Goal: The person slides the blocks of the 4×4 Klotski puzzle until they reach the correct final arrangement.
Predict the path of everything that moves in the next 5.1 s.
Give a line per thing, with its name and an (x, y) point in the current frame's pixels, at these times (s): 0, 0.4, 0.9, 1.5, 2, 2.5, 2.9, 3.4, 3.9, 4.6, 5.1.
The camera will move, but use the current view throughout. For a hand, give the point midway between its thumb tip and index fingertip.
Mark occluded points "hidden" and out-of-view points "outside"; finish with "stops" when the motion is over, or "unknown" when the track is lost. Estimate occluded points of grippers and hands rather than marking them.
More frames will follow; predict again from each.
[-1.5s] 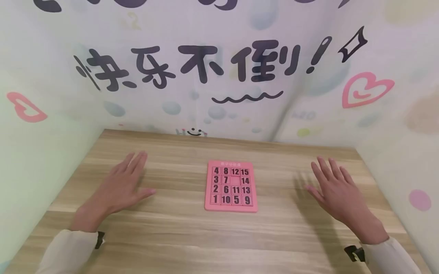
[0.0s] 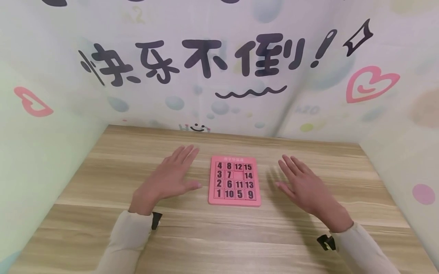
left hand: (199, 165) (204, 169) (211, 172) (214, 176) (214, 179) stops
right hand: (277, 173) (269, 175) (259, 178) (242, 182) (232, 185) stops

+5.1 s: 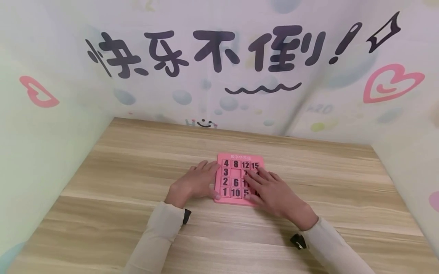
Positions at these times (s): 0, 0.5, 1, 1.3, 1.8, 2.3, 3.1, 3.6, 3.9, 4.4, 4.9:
pink number 6 tile: (236, 183) (236, 183) (236, 182) (236, 182) (236, 179) (236, 175) stops
right hand: (244, 186) (243, 186) (235, 195) (234, 195) (234, 192) (234, 188) unknown

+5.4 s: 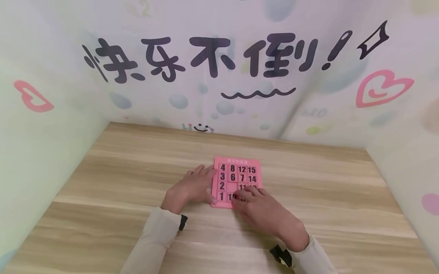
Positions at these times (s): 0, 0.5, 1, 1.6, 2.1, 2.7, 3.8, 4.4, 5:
pink number 10 tile: (232, 197) (232, 197) (232, 195) (232, 193) (232, 191) (232, 190) (233, 186) (232, 186) hidden
right hand: (234, 207) (234, 206) (234, 204) (233, 204) (233, 203) (233, 202) (233, 198) (232, 197) unknown

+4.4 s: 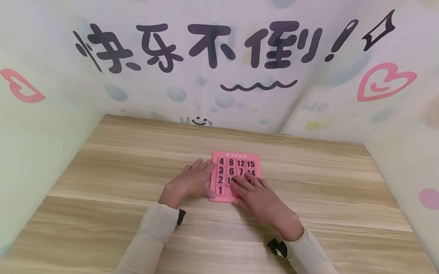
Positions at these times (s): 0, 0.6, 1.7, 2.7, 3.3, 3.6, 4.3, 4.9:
pink number 5 tile: hidden hidden (241, 192) (239, 191) (235, 191) (233, 191) stops

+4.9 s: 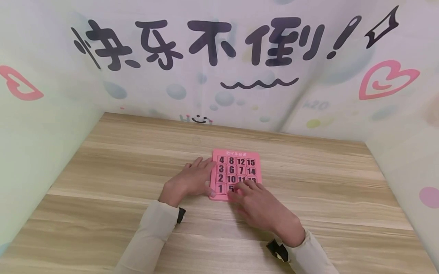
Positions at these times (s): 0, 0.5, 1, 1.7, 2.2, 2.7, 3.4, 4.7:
right hand: (231, 203) (230, 204) (233, 201) (248, 197) (249, 200) (248, 199) (247, 200) (241, 199)

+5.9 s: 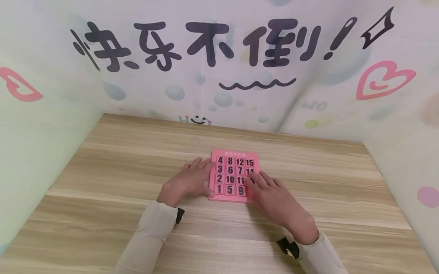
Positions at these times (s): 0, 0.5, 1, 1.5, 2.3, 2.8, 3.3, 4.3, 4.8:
pink number 13 tile: (250, 181) (250, 181) (250, 182) (250, 185) (252, 190) (252, 191) (252, 191) (252, 193) hidden
right hand: (247, 189) (247, 191) (246, 193) (245, 196) (247, 200) (248, 201) (248, 201) (250, 183) (247, 181)

